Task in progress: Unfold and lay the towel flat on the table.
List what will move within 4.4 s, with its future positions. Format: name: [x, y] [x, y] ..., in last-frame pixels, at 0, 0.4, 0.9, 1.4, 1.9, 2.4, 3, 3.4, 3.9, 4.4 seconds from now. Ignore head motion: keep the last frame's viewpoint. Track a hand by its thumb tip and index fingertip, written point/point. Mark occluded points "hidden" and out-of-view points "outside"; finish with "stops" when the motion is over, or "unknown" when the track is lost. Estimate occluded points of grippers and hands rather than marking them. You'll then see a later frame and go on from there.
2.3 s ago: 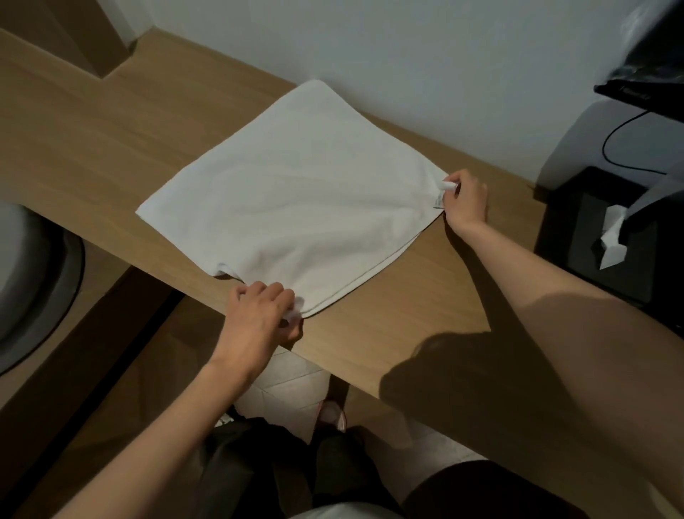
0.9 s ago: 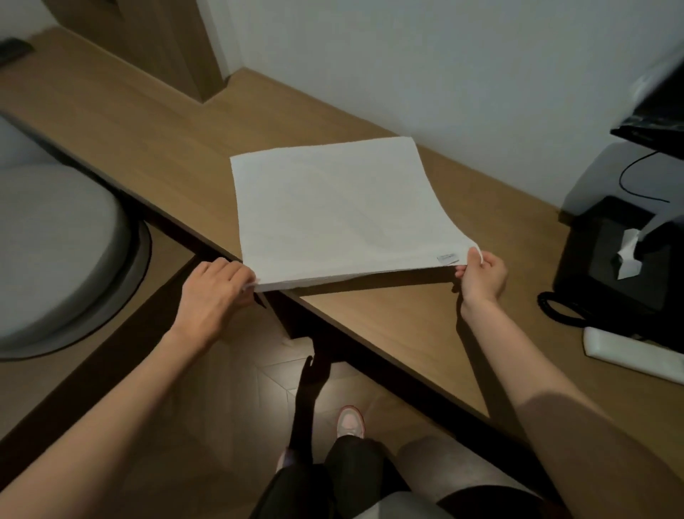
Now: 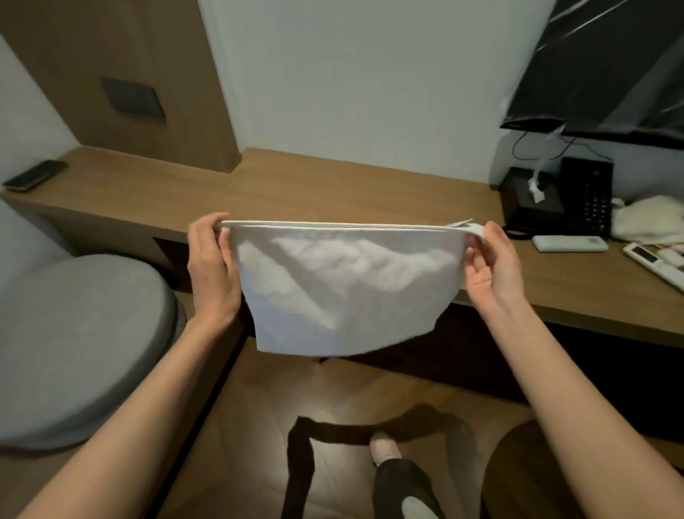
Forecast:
white hand towel: [347, 287] [356, 294] [362, 221] stops
left hand: [222, 227]/[222, 218] [262, 243]/[262, 221] [287, 165]/[292, 161] [310, 162]/[314, 159] [368, 188]/[370, 177] [339, 182]/[331, 171] [325, 190]/[320, 178] [357, 210]/[356, 197] [349, 208]/[343, 196] [317, 229]/[314, 218]
right hand: [483, 228]/[488, 225] [460, 239]/[463, 240] [436, 173]/[438, 178] [427, 168]/[431, 174] [370, 194]/[373, 181] [396, 188]/[400, 179] [405, 199]/[409, 189] [384, 214]/[391, 201] [384, 219]/[391, 203] [406, 245]/[413, 232]

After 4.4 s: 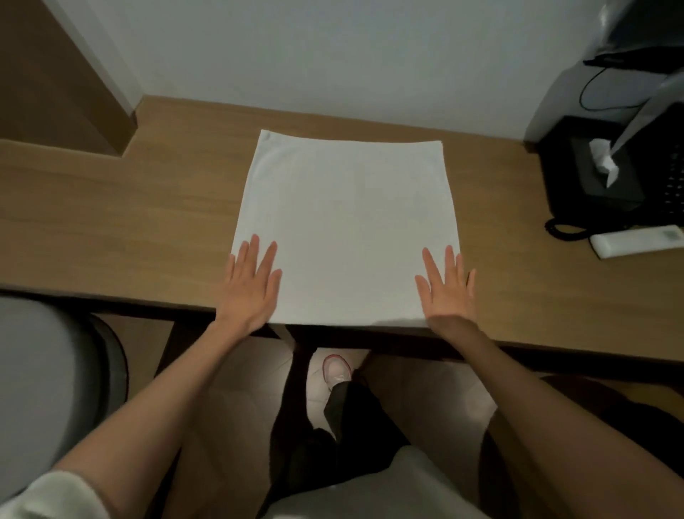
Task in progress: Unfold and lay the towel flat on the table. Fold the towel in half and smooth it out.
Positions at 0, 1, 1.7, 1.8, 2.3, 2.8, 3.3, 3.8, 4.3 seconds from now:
white hand towel: [347, 228] [341, 252] [339, 220] [339, 216] [345, 206] [345, 210] [344, 204] stops
left hand: [279, 270]/[271, 241] [191, 349]/[233, 308] [182, 186]/[183, 185] [189, 167]/[190, 168] [239, 132]/[242, 141] [249, 145]/[246, 149] [244, 157]/[229, 153] [240, 189]/[237, 200] [248, 193]/[246, 180]
right hand: [418, 277]/[426, 249] [454, 348]/[422, 321] [486, 228]/[478, 223] [484, 207]/[477, 207] [457, 168]/[453, 173] [441, 164]/[444, 172] [448, 166]/[463, 169] [441, 206]/[445, 215] [427, 213]/[429, 194]

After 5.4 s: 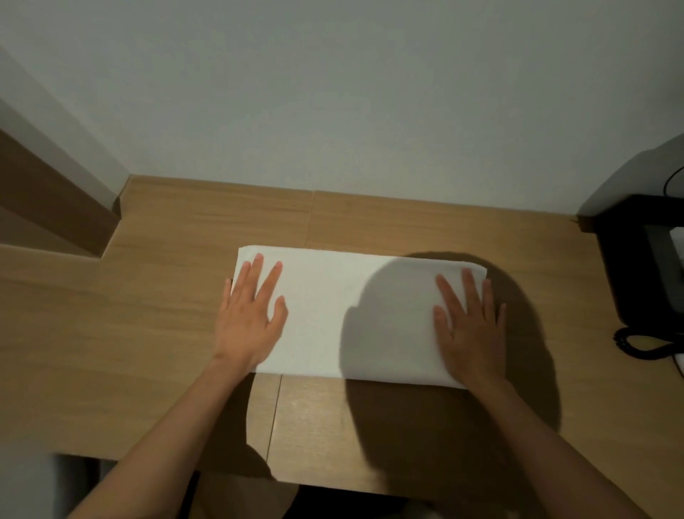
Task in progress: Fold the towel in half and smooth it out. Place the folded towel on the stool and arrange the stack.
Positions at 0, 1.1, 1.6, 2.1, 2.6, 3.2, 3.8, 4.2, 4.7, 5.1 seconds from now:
white hand towel: [361, 317] [358, 318] [333, 384] outside outside outside hidden hidden hidden outside
left hand: [281, 297]/[275, 261] [262, 288]/[253, 262] [197, 358]/[186, 320] outside outside unknown
right hand: [439, 308]/[446, 273] [455, 304]/[467, 278] [456, 359]/[473, 320] outside/[458, 517] outside outside unknown

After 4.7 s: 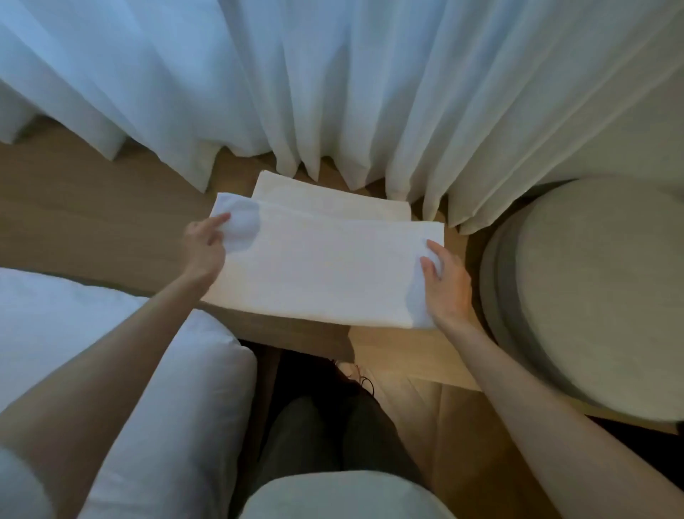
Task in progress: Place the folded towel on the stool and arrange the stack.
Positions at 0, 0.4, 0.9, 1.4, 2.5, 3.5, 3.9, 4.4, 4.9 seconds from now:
white hand towel: [326, 265] [326, 213] [326, 216] [323, 223] [327, 248] [323, 236] stops
left hand: [209, 237]/[227, 217] [241, 181]/[250, 168] [251, 204]/[252, 189] [247, 216]/[245, 208] [358, 270]/[358, 246] [384, 261]/[383, 244] [382, 282]/[389, 254] [378, 284]/[380, 253] [378, 273]/[384, 255]
right hand: [426, 257]/[431, 240] [406, 215]/[411, 205] [395, 236]/[409, 224] [395, 241]/[402, 227] [385, 278]/[389, 266] [387, 281]/[396, 268] [411, 281]/[412, 267] [403, 259]/[389, 244] [400, 253]/[395, 237]

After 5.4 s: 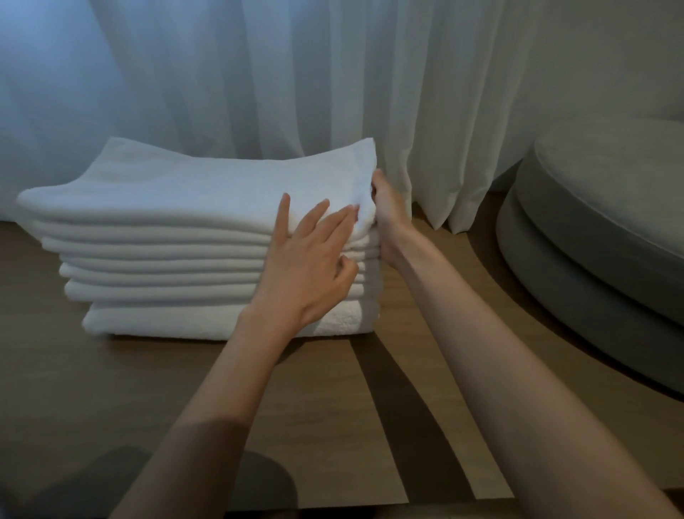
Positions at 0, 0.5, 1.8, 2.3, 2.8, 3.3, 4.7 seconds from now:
left hand: [350, 250]/[353, 204] [340, 271]/[318, 211] [330, 261]/[322, 214] [338, 281]/[326, 237] [354, 295]/[342, 246] [352, 295]/[341, 245] [264, 241]/[256, 220]
right hand: [372, 174]/[341, 191] [382, 252]/[348, 256] [379, 222]/[348, 232] [388, 203]/[355, 207] [394, 211]/[375, 212] [381, 220]/[352, 228] [353, 218]/[342, 211]

